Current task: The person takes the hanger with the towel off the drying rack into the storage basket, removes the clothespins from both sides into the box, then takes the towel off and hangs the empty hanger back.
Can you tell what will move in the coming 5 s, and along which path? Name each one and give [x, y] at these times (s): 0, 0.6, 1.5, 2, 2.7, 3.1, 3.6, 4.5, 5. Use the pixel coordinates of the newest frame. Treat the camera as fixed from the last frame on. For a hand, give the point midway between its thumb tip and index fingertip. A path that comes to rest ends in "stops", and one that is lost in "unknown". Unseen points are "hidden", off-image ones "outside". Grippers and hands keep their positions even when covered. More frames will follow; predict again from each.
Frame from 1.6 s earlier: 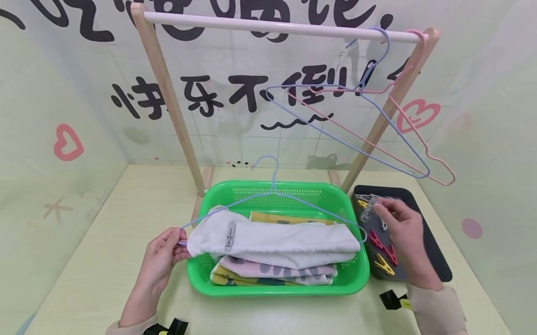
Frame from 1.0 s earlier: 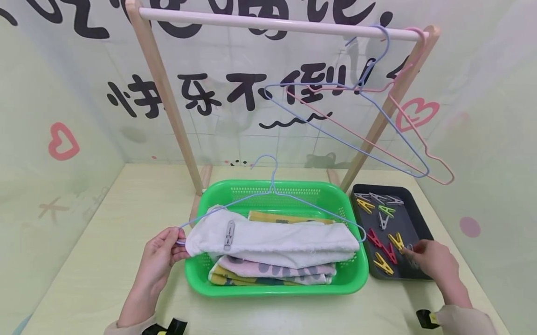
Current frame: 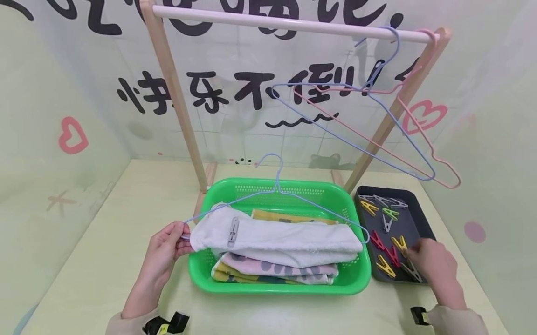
light blue wire hanger: [277, 192] [277, 192] [279, 191] [278, 191] [276, 191] [278, 191] [277, 189] [274, 186] [274, 180]
gray clothespin: [233, 232] [234, 232] [235, 233] [236, 230] [304, 203] [373, 213] hidden hidden [426, 262]
right hand: [396, 254] [277, 218] [228, 221] [234, 213] [300, 198] [367, 207] [410, 245] [402, 238] [349, 228]

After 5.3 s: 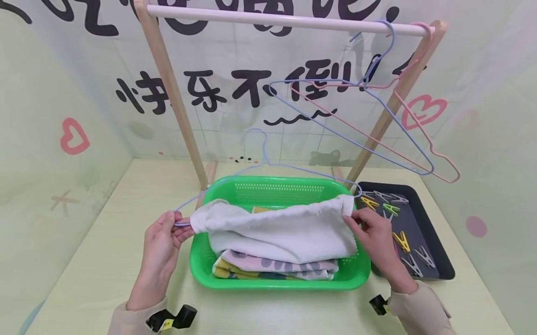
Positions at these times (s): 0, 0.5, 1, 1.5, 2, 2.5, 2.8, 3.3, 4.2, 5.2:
light blue wire hanger: [265, 165] [256, 162] [254, 161] [255, 161] [243, 161] [235, 163] [231, 162] [242, 163] [243, 164] [237, 162]
white towel: [277, 230] [274, 228] [272, 229] [271, 228] [264, 225] [268, 225] [270, 224] [274, 228] [267, 228] [271, 230]
left hand: [171, 213] [159, 211] [156, 212] [159, 212] [152, 213] [145, 213] [140, 214] [144, 209] [149, 206] [141, 206]
right hand: [339, 220] [334, 247] [339, 258] [327, 224] [325, 252] [337, 261] [341, 260] [330, 215] [321, 246] [327, 253]

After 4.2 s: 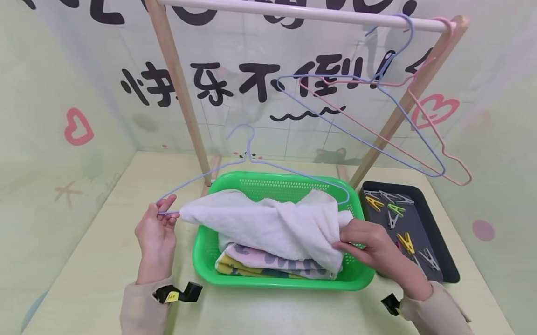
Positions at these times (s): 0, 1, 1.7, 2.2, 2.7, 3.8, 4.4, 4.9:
light blue wire hanger: [248, 160] [242, 158] [249, 164] [253, 169] [253, 174] [238, 164] [231, 163] [236, 163]
left hand: [154, 200] [145, 200] [148, 200] [170, 210] [167, 211] [155, 201] [149, 201] [155, 201]
right hand: [327, 246] [333, 253] [335, 205] [339, 203] [335, 208] [321, 248] [325, 257] [327, 229]

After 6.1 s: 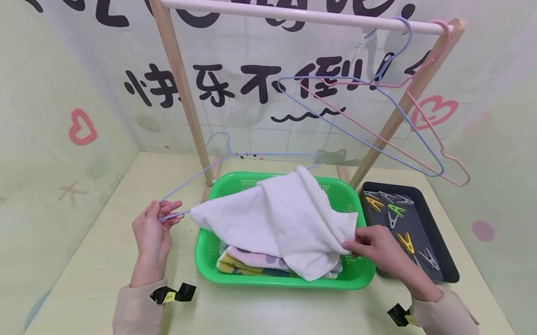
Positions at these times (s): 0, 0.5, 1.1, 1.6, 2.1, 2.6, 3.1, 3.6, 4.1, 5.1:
light blue wire hanger: [231, 155] [237, 156] [249, 159] [240, 153] [234, 149] [246, 157] [269, 175] [275, 177] [300, 136] [340, 78]
white towel: [277, 220] [278, 221] [280, 228] [278, 215] [277, 236] stops
left hand: [156, 200] [159, 198] [167, 198] [162, 197] [160, 197] [165, 198] [179, 202] [183, 203] [182, 192] [206, 195]
right hand: [339, 248] [340, 256] [311, 201] [319, 235] [324, 254] [329, 218] [345, 195] [338, 206] [376, 184] [397, 142]

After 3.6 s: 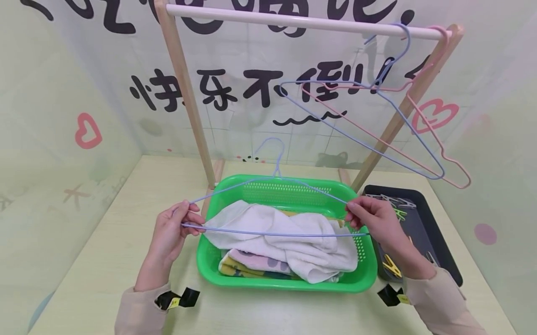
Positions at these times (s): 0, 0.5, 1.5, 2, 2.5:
light blue wire hanger: [277, 179] [302, 138] [340, 82] [332, 83] [326, 83]
left hand: [186, 205] [185, 194] [209, 197] stops
right hand: [339, 208] [377, 186] [397, 144] [380, 148] [374, 153]

